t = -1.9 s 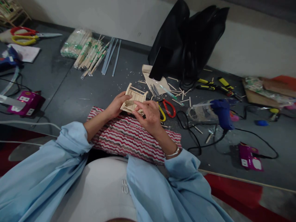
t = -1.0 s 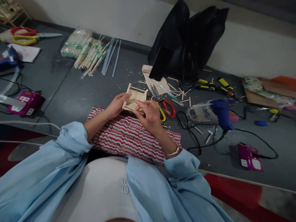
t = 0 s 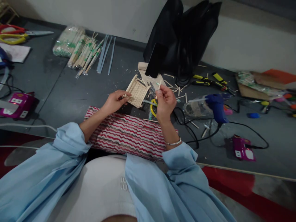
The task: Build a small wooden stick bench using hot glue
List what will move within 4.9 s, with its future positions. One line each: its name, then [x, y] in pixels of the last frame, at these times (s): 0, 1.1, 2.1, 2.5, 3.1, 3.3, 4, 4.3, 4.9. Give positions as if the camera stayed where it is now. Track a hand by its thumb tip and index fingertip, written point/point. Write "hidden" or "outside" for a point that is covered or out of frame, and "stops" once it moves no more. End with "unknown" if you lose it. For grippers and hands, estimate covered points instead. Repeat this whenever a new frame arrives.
short wooden stick: [160, 86] hidden hidden hidden hidden hidden [135, 99] [136, 100] [136, 103]
left hand: [131, 98]/[130, 95] [133, 97]/[133, 96] [132, 97]/[128, 98] [131, 96]/[128, 97] [133, 97]/[128, 98] [133, 97]/[128, 98] [132, 99]/[129, 99] [131, 102]/[131, 100] [134, 104]/[136, 100]
right hand: [158, 89]/[159, 85] [143, 100]/[140, 96] [145, 100]/[152, 84] [145, 99]/[148, 88] [145, 99]/[148, 89] [146, 99]/[149, 89] [141, 101]/[139, 100] [142, 99]/[140, 98] [138, 101]/[136, 101]

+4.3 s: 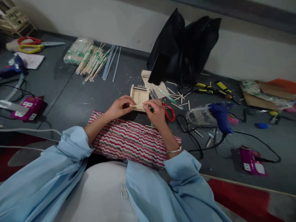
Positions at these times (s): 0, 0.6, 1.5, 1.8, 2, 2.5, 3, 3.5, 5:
short wooden stick: [138, 106] [139, 109] [133, 101] stops
blue hot glue gun: [221, 116] [221, 116] [221, 111] [194, 108] [170, 105] [158, 109] stops
left hand: [134, 108]/[134, 107] [137, 110]/[139, 107] [133, 102]/[131, 100] [134, 102]/[132, 102] stops
right hand: [145, 105]/[142, 105] [141, 108]/[138, 107] [205, 112]/[216, 117] unknown

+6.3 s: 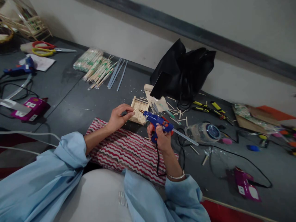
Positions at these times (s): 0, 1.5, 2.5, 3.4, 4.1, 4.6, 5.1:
short wooden stick: [136, 112] [130, 108] [130, 108] [130, 108] [135, 111] [138, 116] [139, 114]
blue hot glue gun: [158, 123] [153, 127] [153, 126] [213, 124] [211, 130] stops
left hand: [135, 112]/[134, 113] [130, 106]/[130, 106] [130, 106]/[130, 106] [132, 107]/[131, 108] [135, 113]/[132, 113] [138, 118]/[138, 114] [129, 121]/[131, 119]
right hand: [157, 125]/[151, 131] [151, 132]/[146, 135] [150, 131]/[147, 134] [203, 126]/[213, 129] [144, 124]/[144, 116] [141, 119]/[140, 118] [154, 115]/[152, 116]

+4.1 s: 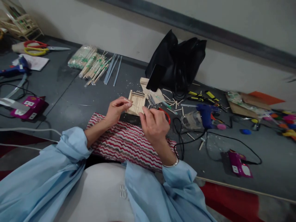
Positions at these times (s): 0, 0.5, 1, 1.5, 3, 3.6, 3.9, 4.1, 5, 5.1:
small wooden stick bench: [136, 103] [136, 103] [136, 104] [137, 107] [136, 111] stops
short wooden stick: [132, 103] [136, 108] [137, 106] [138, 104] [138, 107] stops
left hand: [133, 104]/[130, 105] [136, 109]/[136, 106] [128, 114]/[130, 112] [131, 110]/[130, 109] [133, 102]/[134, 107] stops
right hand: [142, 114]/[142, 107] [139, 110]/[139, 110] [151, 106]/[149, 107] [148, 105]/[146, 106] [146, 112]/[145, 113] stops

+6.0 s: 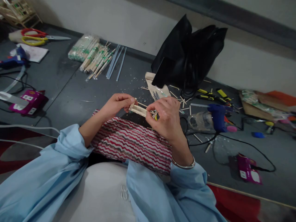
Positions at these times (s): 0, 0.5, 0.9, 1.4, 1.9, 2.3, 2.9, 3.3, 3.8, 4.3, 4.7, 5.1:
small wooden stick bench: [140, 109] [139, 109] [140, 109] [140, 109] [140, 109] [140, 109] [140, 109] [140, 109] [140, 110] [142, 109] [143, 101] [143, 100]
left hand: [137, 100]/[137, 104] [137, 100]/[137, 105] [137, 99]/[137, 104] [138, 100]/[137, 105] [137, 99]/[137, 105] [137, 99]/[137, 104] [137, 100]/[137, 105] [137, 99]/[137, 105] [137, 100]/[137, 105] [136, 99]/[136, 103] [134, 94]/[134, 98] [134, 95]/[135, 98]
right hand: [148, 110]/[147, 112] [148, 110]/[147, 112] [148, 110]/[147, 112] [148, 110]/[147, 112] [148, 110]/[147, 112] [148, 110]/[147, 112] [148, 111]/[147, 112] [148, 110]/[147, 112] [148, 110]/[147, 112] [155, 103]/[157, 99] [163, 90]/[157, 96] [157, 93]/[154, 94]

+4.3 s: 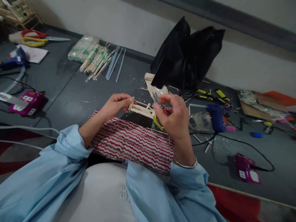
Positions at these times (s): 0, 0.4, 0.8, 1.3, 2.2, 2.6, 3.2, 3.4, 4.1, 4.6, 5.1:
small wooden stick bench: [142, 109] [142, 101] [143, 101] [141, 104] [140, 104] [140, 104] [140, 103] [139, 103] [138, 100] [138, 99] [134, 94]
short wooden stick: [142, 104] [142, 101] [143, 101] [141, 103] [140, 103] [140, 103] [140, 101] [139, 101] [139, 97] [142, 93] [140, 91]
blue hot glue gun: [216, 117] [216, 117] [216, 117] [216, 117] [216, 117] [216, 117] [216, 117] [217, 115] [236, 112] [198, 111] [167, 114]
left hand: [136, 99]/[135, 104] [133, 95]/[134, 99] [133, 95]/[134, 99] [134, 96]/[133, 102] [134, 97]/[134, 101] [134, 97]/[135, 101] [131, 94]/[132, 100] [130, 94]/[132, 99] [128, 86]/[130, 96] [138, 73]/[128, 90] [138, 64]/[136, 80]
right hand: [155, 104]/[156, 99] [162, 90]/[156, 96] [156, 94]/[154, 94] [152, 103]/[150, 97] [150, 104]/[147, 103] [149, 104]/[148, 103] [207, 117]/[238, 116] [199, 118]/[222, 116] [216, 118]/[230, 117] [190, 115]/[171, 115] [165, 124]/[154, 121]

